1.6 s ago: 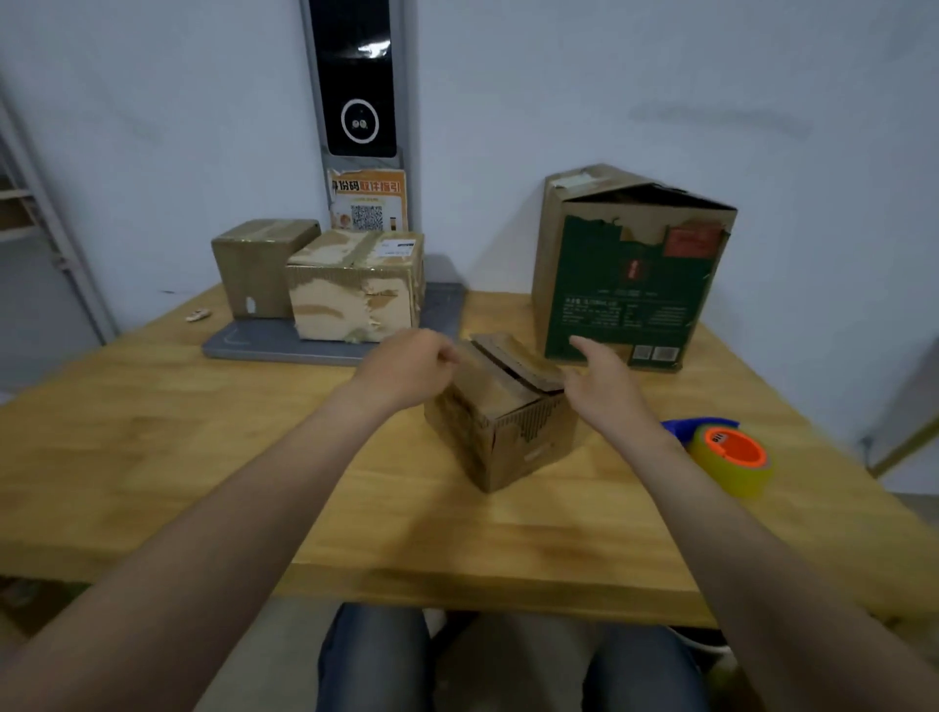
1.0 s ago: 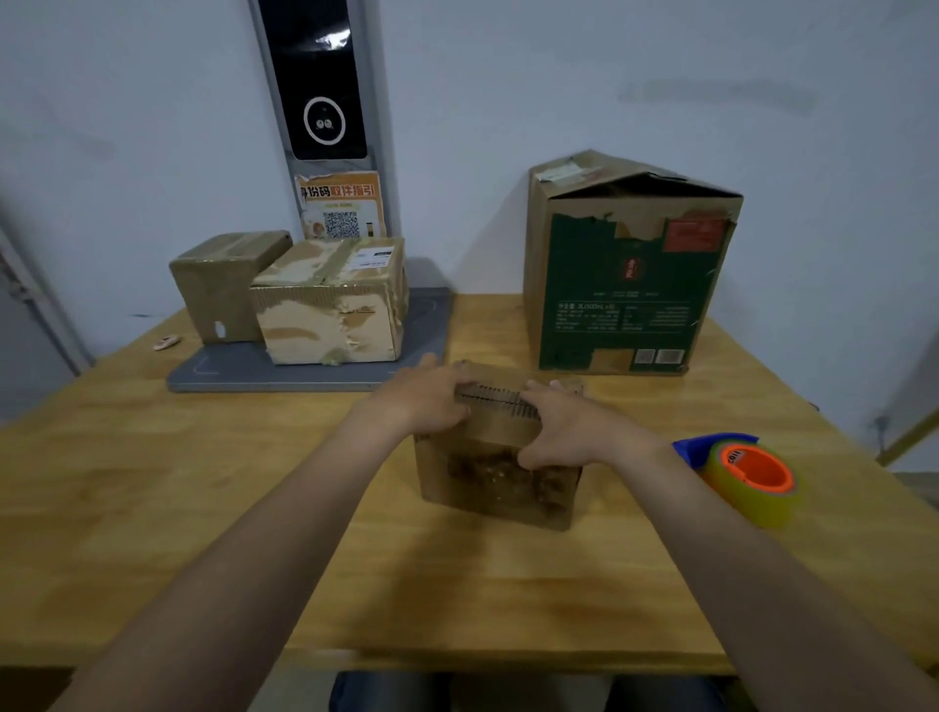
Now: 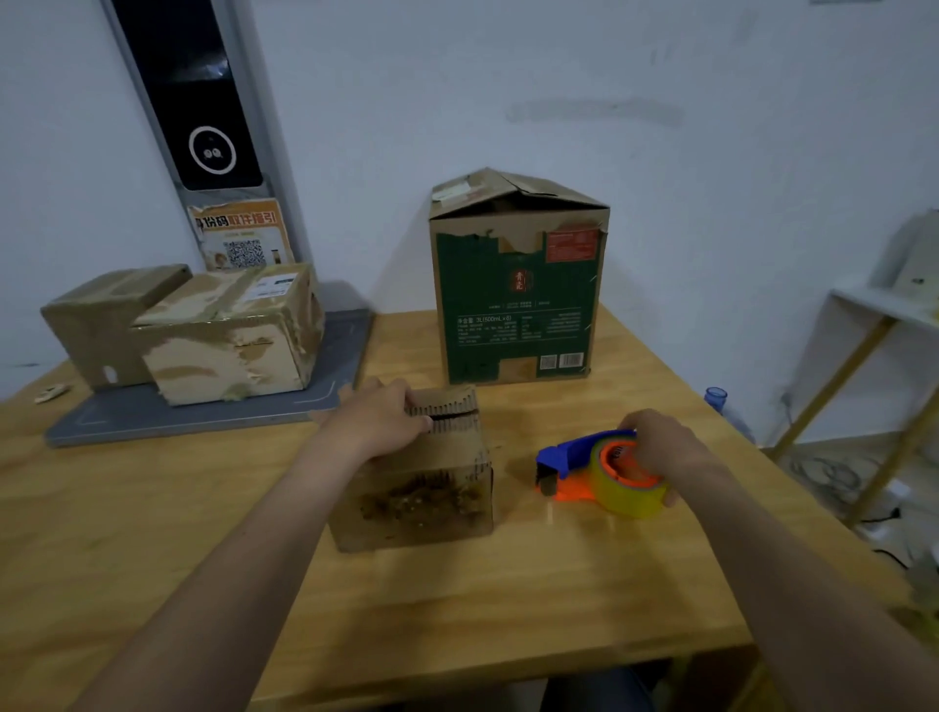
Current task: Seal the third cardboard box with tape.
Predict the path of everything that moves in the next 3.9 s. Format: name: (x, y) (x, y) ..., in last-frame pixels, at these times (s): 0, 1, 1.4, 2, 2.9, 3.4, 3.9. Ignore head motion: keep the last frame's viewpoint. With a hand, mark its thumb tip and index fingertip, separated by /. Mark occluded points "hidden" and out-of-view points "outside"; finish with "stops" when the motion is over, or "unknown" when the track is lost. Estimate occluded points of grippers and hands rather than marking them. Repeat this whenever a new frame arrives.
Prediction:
small brown cardboard box: (415, 470) (406, 467) (406, 467) (406, 467) (406, 467) (412, 472) (391, 475)
blue and orange tape dispenser: (609, 471) (410, 336) (403, 341) (427, 374) (410, 393) stops
left hand: (433, 414)/(419, 403) (349, 315)/(360, 356) (344, 341)/(333, 353) (304, 385)/(287, 413) (325, 431)/(349, 458) (338, 442)/(345, 463) (343, 416)/(362, 424)
right hand: (632, 449)/(623, 435) (463, 341)/(454, 299) (460, 338)/(451, 298) (492, 369)/(464, 318) (472, 382)/(447, 334) stops

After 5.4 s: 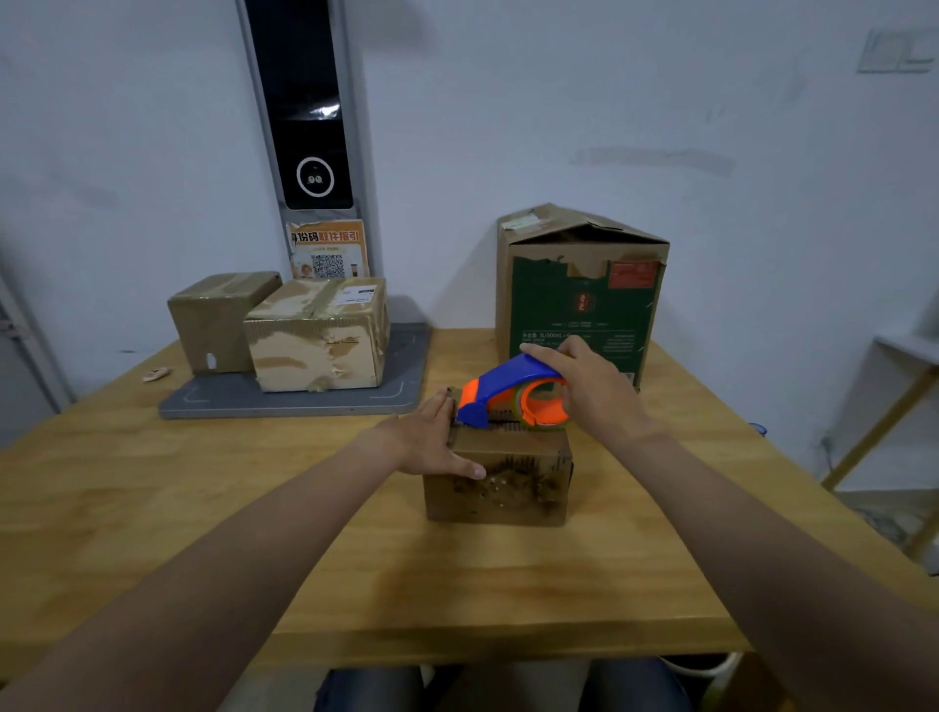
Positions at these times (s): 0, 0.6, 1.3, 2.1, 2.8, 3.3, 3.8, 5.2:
small brown cardboard box: (499, 461) (511, 462) (436, 460) (439, 460) (445, 459) (417, 455) stops
blue and orange tape dispenser: (519, 391) (580, 386) (508, 406) (507, 403) (572, 409) (538, 415) (538, 411) (567, 426)
left hand: (485, 476)/(455, 391) (497, 477)/(464, 395) (415, 476)/(391, 397) (469, 473)/(443, 401) (476, 469)/(442, 403) (447, 466)/(420, 400) (495, 475)/(471, 401) (462, 458)/(421, 400)
right hand: (559, 390)/(529, 339) (617, 383)/(580, 335) (556, 402)/(521, 357) (553, 406)/(526, 357) (613, 409)/(586, 363) (581, 419)/(556, 372) (584, 417)/(558, 370) (611, 430)/(582, 385)

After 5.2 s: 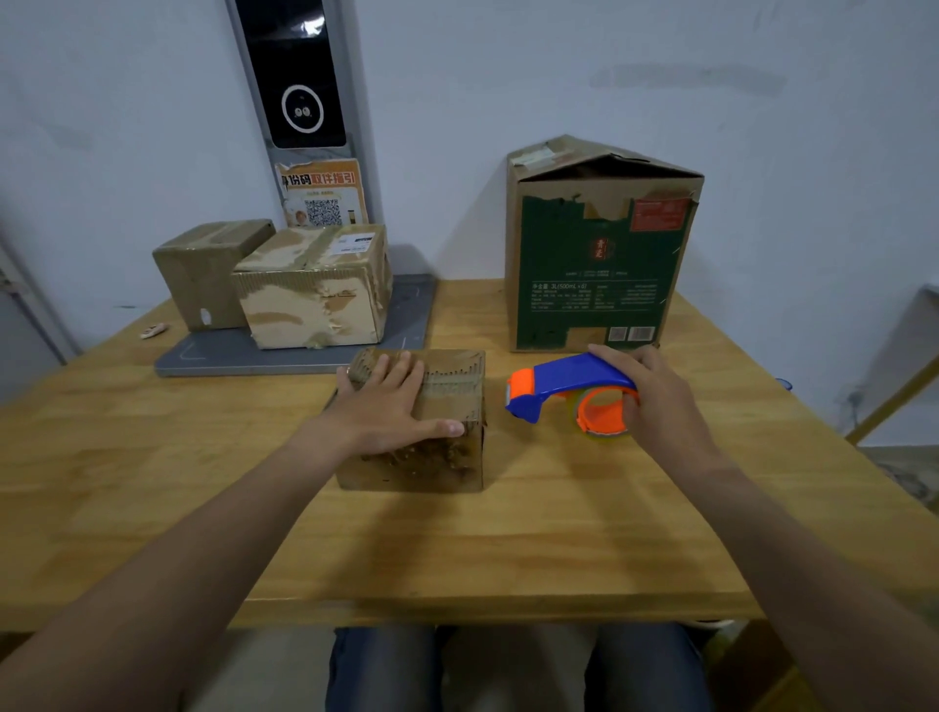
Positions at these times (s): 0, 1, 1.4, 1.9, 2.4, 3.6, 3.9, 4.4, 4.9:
small brown cardboard box: (414, 421) (411, 422) (417, 420) (418, 421) (423, 419) (445, 413) (454, 415) (451, 360) (451, 391)
blue and orange tape dispenser: (580, 391) (583, 408) (594, 428) (570, 421) stops
left hand: (463, 423)/(421, 358) (463, 425)/(421, 361) (471, 421)/(424, 361) (398, 366)/(372, 360) (382, 373)/(386, 389) (434, 389)/(404, 363) (429, 374)/(412, 344) (468, 390)/(407, 328) (446, 420)/(417, 356)
right hand: (629, 392)/(598, 342) (617, 373)/(572, 360) (621, 427)/(633, 419) (474, 358)/(490, 377) (456, 367)/(462, 376) (487, 375)/(494, 380) (496, 383)/(513, 398) (487, 322)/(505, 317) (493, 353)/(488, 369)

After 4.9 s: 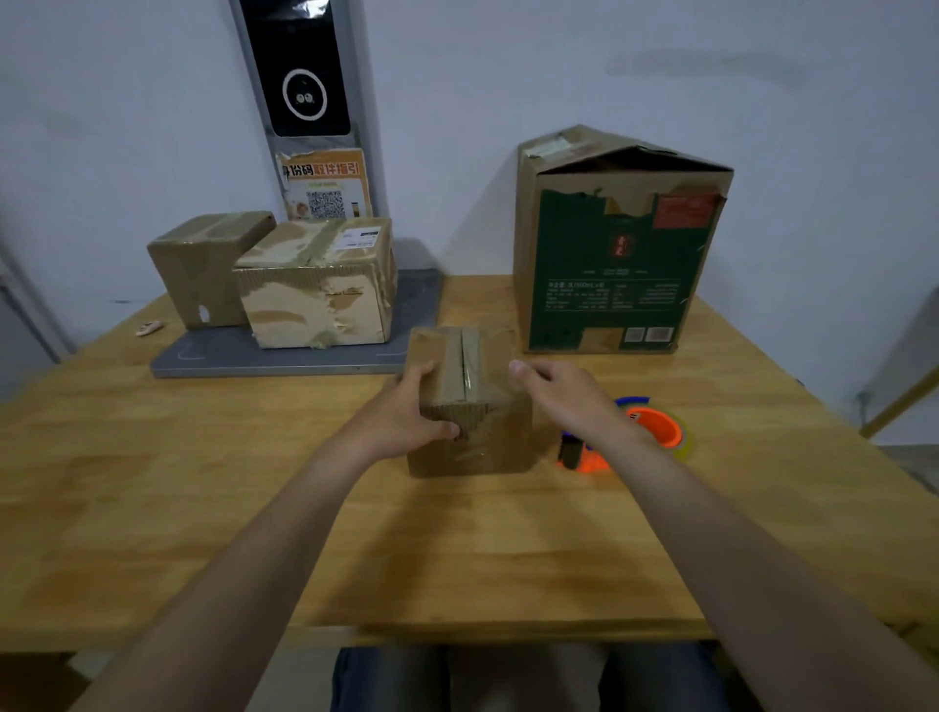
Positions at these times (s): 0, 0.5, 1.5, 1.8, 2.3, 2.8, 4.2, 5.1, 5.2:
blue and orange tape dispenser: (634, 435) (646, 438) (570, 317) (555, 329) (604, 371) (607, 377) (576, 387) stops
left hand: (463, 431)/(430, 360) (496, 391)/(477, 369) (466, 274)/(480, 303) (438, 292)/(429, 319) (407, 347)/(389, 385) (380, 382)/(362, 422) (377, 382)/(389, 396) (513, 436)/(465, 350) (507, 434)/(465, 351)
right hand: (514, 359)/(507, 375) (657, 420)/(649, 402) (591, 320)/(602, 280) (589, 323)/(581, 266) (654, 379)/(623, 307) (654, 385)/(640, 326) (630, 399)/(616, 350) stops

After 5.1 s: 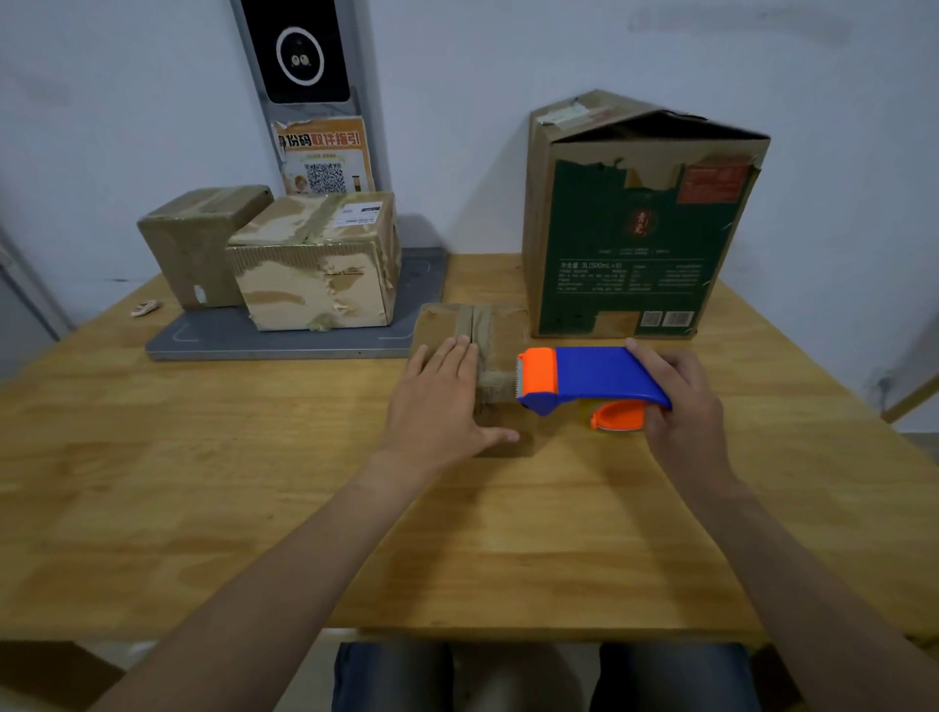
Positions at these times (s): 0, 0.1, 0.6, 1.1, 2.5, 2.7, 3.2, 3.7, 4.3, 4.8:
small brown cardboard box: (469, 380) (470, 379) (471, 378) (470, 377) (440, 382) stops
blue and orange tape dispenser: (597, 382) (596, 380) (602, 370) (623, 382) (616, 379) (626, 376) (625, 388) (621, 383) (603, 384) (591, 412)
left hand: (523, 429)/(471, 336) (517, 426)/(472, 337) (510, 418)/(471, 334) (507, 421)/(475, 333) (524, 425)/(504, 337) (524, 426)/(504, 338) (510, 427)/(504, 336) (508, 425)/(507, 336) (507, 427)/(506, 337) (498, 428)/(505, 339)
right hand: (649, 393)/(636, 338) (644, 387)/(636, 332) (644, 383)/(637, 319) (674, 393)/(651, 335) (668, 391)/(652, 328) (676, 392)/(660, 327) (671, 366)/(620, 328) (658, 361)/(613, 329) (640, 344)/(592, 322) (616, 365)/(579, 360)

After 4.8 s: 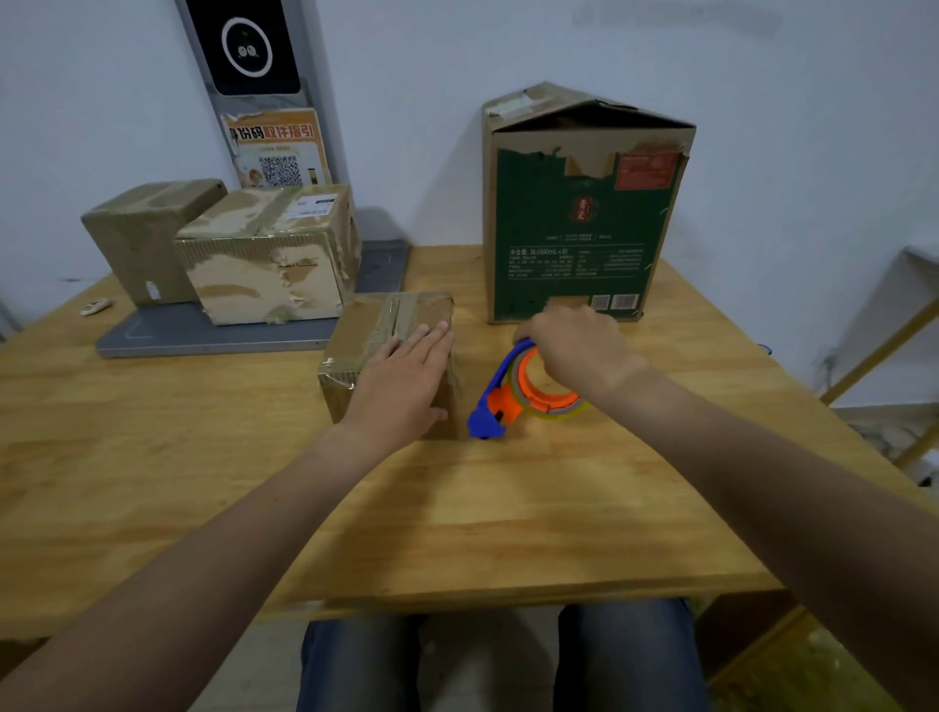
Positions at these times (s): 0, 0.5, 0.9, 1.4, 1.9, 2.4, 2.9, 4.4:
small brown cardboard box: (390, 366) (399, 362) (399, 366) (419, 365) (419, 366) (416, 363) (416, 360) (397, 368)
blue and orange tape dispenser: (525, 386) (577, 398) (564, 391) stops
left hand: (447, 409)/(449, 322) (466, 404)/(460, 317) (394, 319)/(376, 289) (396, 337)/(369, 332) (366, 341)/(377, 343) (418, 360)/(415, 311) (389, 379)/(405, 337) (398, 379)/(401, 334)
right hand: (553, 344)/(520, 340) (604, 399)/(620, 395) (499, 324)/(511, 327) (423, 334)/(467, 307) (466, 335)/(477, 317) (403, 324)/(413, 286) (415, 377)/(411, 338) (446, 365)/(426, 335)

